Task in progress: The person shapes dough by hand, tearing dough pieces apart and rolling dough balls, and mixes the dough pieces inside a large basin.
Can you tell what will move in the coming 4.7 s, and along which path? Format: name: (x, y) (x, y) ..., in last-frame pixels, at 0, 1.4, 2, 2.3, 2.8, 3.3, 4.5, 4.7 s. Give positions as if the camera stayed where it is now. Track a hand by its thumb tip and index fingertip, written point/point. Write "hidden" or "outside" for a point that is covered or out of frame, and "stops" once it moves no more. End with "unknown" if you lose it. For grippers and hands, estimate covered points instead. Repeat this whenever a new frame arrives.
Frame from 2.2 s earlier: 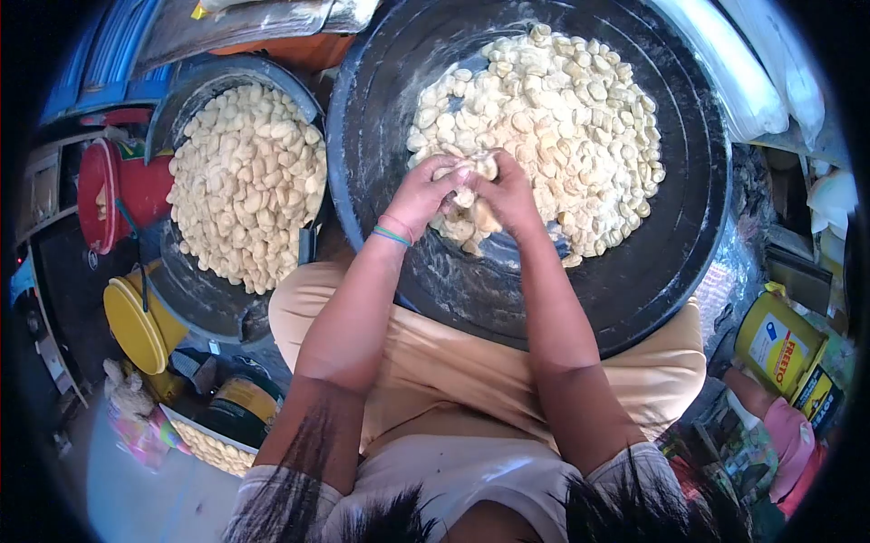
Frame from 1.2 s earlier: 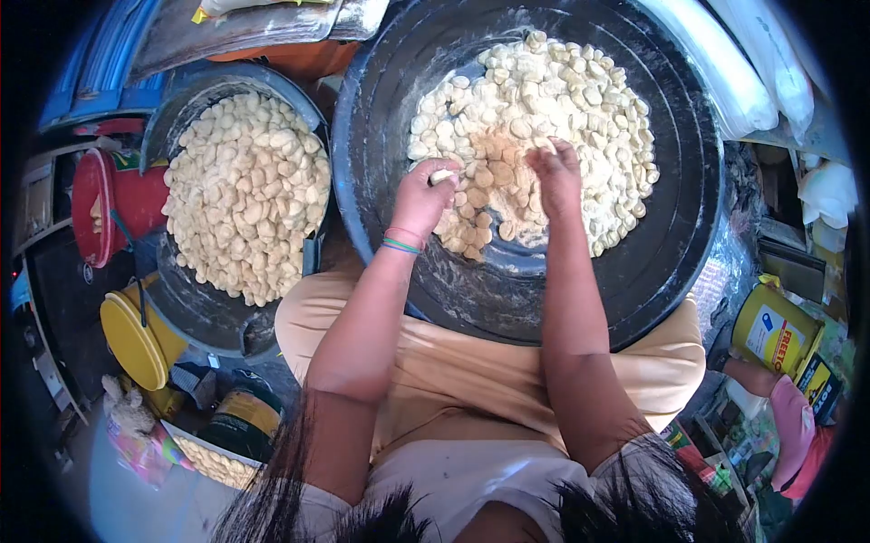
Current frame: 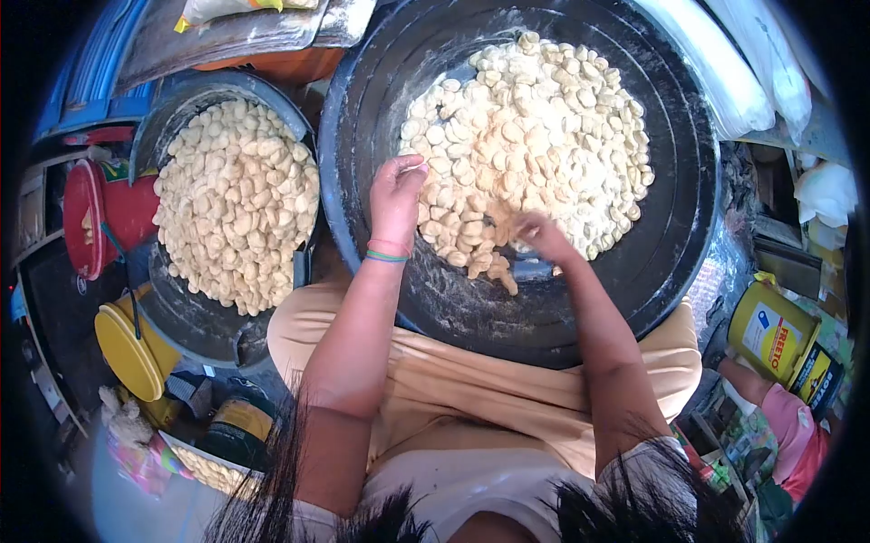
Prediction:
left hand: (422, 168)/(421, 160) (436, 170)/(437, 166) (443, 178)/(443, 170) (446, 177)/(446, 171) (449, 181)/(449, 175) stops
right hand: (518, 239)/(513, 218) (495, 182)/(500, 173) (509, 191)/(516, 171) (485, 234)/(494, 218) (539, 222)/(537, 207) (534, 188)/(544, 176) (561, 174)/(563, 170) (534, 174)/(549, 163)

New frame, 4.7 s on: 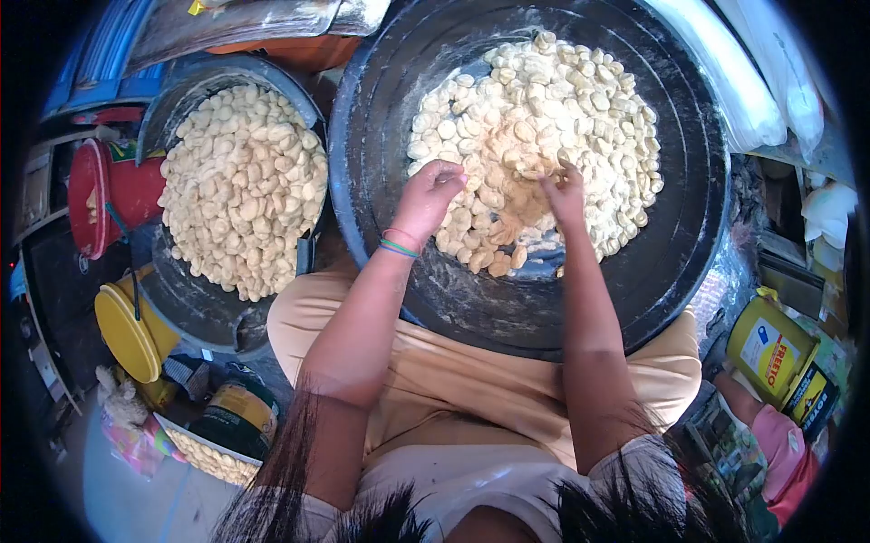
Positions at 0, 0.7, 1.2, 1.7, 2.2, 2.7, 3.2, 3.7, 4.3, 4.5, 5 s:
pile of floured dough pieces: (537, 147) (539, 143) (541, 143) (537, 145) (542, 138) (539, 146) (533, 144) (533, 146) (534, 129) stops
small clump of dough: hidden hidden hidden hidden hidden hidden hidden hidden (465, 163) (459, 162) (431, 164)
left hand: (464, 178)/(463, 173) (487, 190)/(487, 167) (445, 164)/(446, 166) (459, 173)/(456, 169) (474, 183)/(467, 171) (465, 179)/(447, 159) (464, 178)/(453, 166) (464, 179)/(444, 160) (473, 168)/(471, 157) (459, 158)/(459, 154) (440, 170)/(437, 153)
right hand: (544, 174)/(560, 164) (477, 206)/(478, 195) (506, 215)/(506, 183) (605, 159)/(608, 153) (533, 158)/(528, 157) (524, 124)/(528, 119) (531, 97)/(544, 80) (549, 112)/(557, 95) (479, 166)/(472, 154) (511, 145)/(508, 133) (516, 131)/(511, 131)

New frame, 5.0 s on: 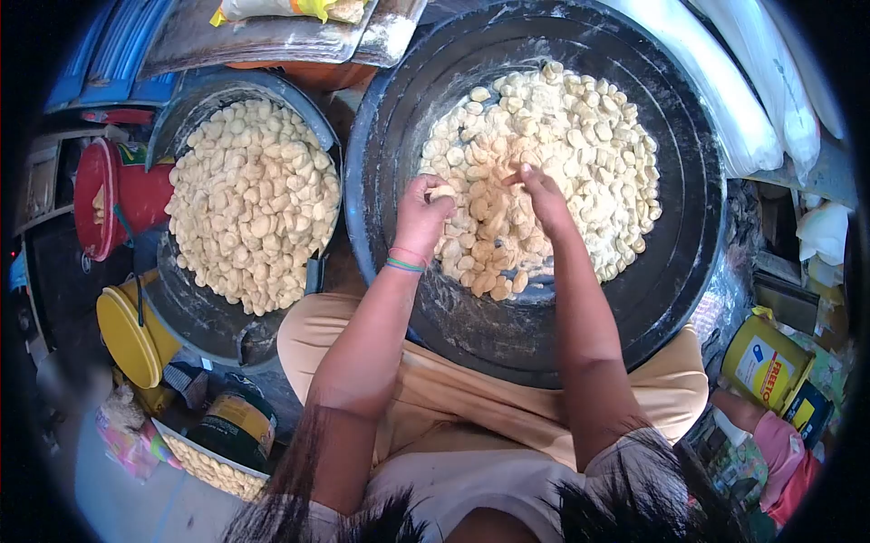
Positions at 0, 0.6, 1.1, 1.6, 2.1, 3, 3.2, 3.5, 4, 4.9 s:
pile of floured dough pieces: (544, 160) (544, 160) (544, 160) (544, 160) (544, 160) (540, 174) (540, 170) (540, 170) (542, 173) (537, 176)
small clump of dough: hidden (493, 174) (483, 200) (484, 200) (487, 191) hidden hidden hidden hidden hidden
left hand: (450, 200)/(448, 182) (476, 196)/(464, 178) (469, 190)/(476, 185) (474, 198)/(474, 190) (481, 199)/(476, 177) (458, 196)/(446, 181) (455, 188)/(443, 175) (457, 193)/(456, 189) (469, 198)/(460, 192) (454, 191)/(452, 173)
right hand: (524, 163)/(518, 162) (488, 194)/(484, 166) (493, 193)/(491, 182) (481, 205)/(491, 185) (490, 202)/(496, 180) (495, 151)/(501, 138) (473, 172)/(467, 146) (502, 183)/(503, 155) (508, 173)/(505, 160) (536, 170)/(536, 160)

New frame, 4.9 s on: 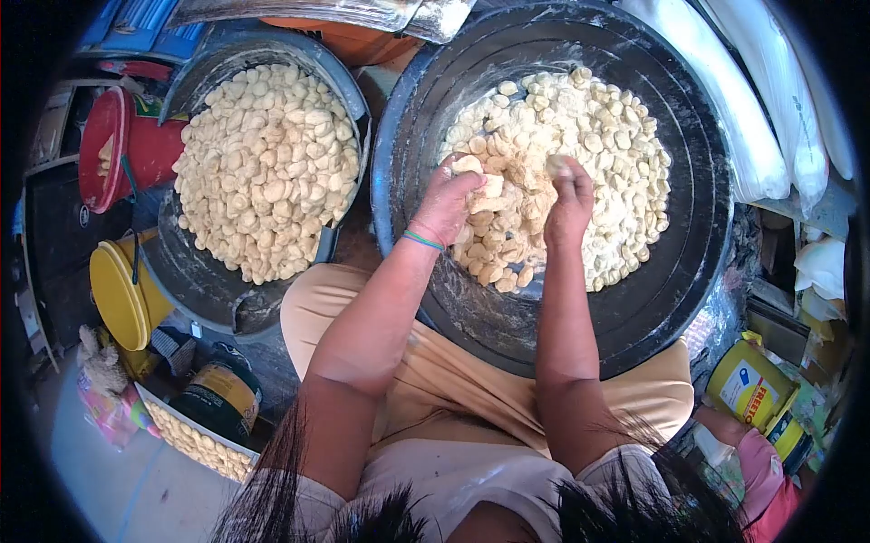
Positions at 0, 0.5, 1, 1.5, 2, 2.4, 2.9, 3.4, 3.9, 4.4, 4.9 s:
left hand: (484, 174)/(483, 157) (492, 177)/(483, 169) (478, 171)/(452, 158) (487, 173)/(480, 154) (483, 170)/(483, 156) (469, 187)/(461, 153) (482, 187)/(473, 169) (510, 187)/(501, 170) (487, 165)/(499, 177) (489, 164)/(491, 175) (457, 154)/(454, 159)
right hand: (562, 166)/(563, 157) (501, 190)/(499, 171) (521, 182)/(529, 160) (557, 166)/(555, 166) (495, 183)/(498, 162) (539, 171)/(546, 154) (531, 186)/(523, 165) (533, 199)/(538, 176) (521, 179)/(523, 161) (514, 182)/(513, 163) (531, 141)/(538, 137)

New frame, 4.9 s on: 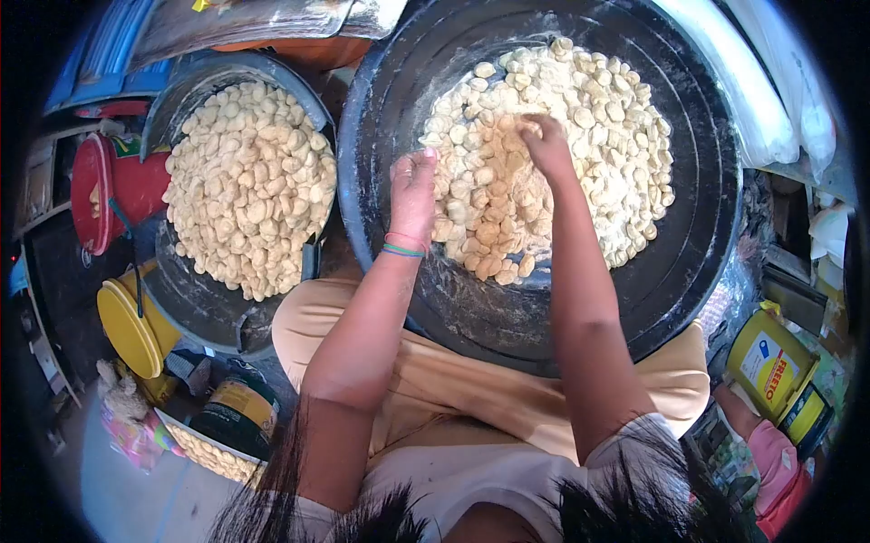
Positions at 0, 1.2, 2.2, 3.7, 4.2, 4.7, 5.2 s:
small clump of dough: hidden hidden (520, 176) (454, 197) (466, 205) (464, 199) hidden
left hand: (427, 152)/(428, 155) (444, 156)/(450, 164) (490, 183)/(478, 168) (460, 186)/(472, 166) (458, 161)/(492, 190) (472, 164)/(481, 171) (459, 176)/(462, 169)
right hand: (512, 124)/(521, 118) (484, 145)/(494, 118) (512, 210)/(506, 169) (517, 181)/(513, 158) (482, 196)/(472, 176) (514, 165)/(511, 153) (527, 154)/(524, 124)

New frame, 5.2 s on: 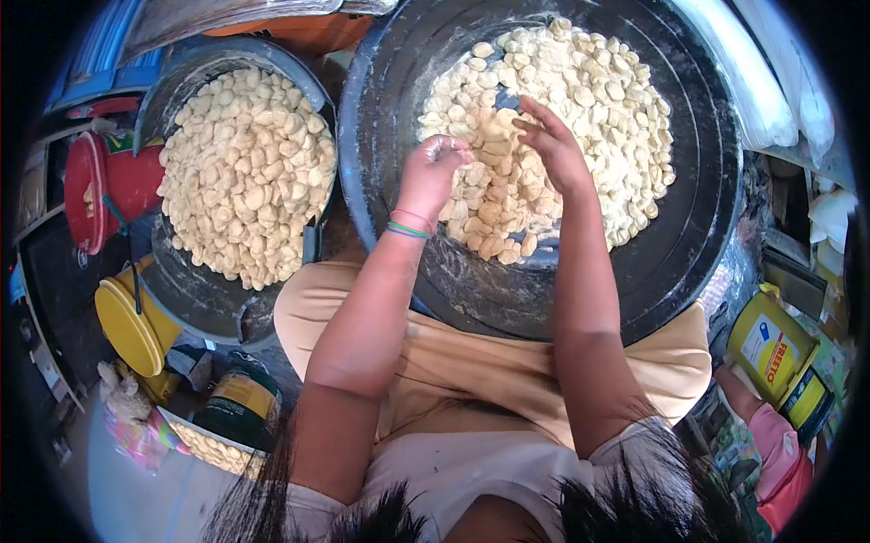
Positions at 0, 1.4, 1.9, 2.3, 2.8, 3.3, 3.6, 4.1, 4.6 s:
large clump of dough pieces: hidden (541, 194) (531, 220) (535, 268) (521, 239) (503, 272) (484, 286) (485, 269) (491, 277)
left hand: (463, 152)/(465, 146) (552, 150)/(524, 151) (569, 182)/(558, 178) (491, 239)/(564, 195) (491, 203)/(557, 173) (478, 247)/(558, 202) (448, 277)/(555, 236) (463, 245)/(551, 180) (504, 300)/(550, 221)
right hand: (530, 131)/(526, 102) (550, 199)/(561, 189) (563, 190)/(549, 179) (579, 273)/(579, 227) (607, 236)/(603, 199) (585, 268)/(618, 185) (561, 256)/(540, 195) (619, 247)/(622, 180) (566, 236)/(568, 187)

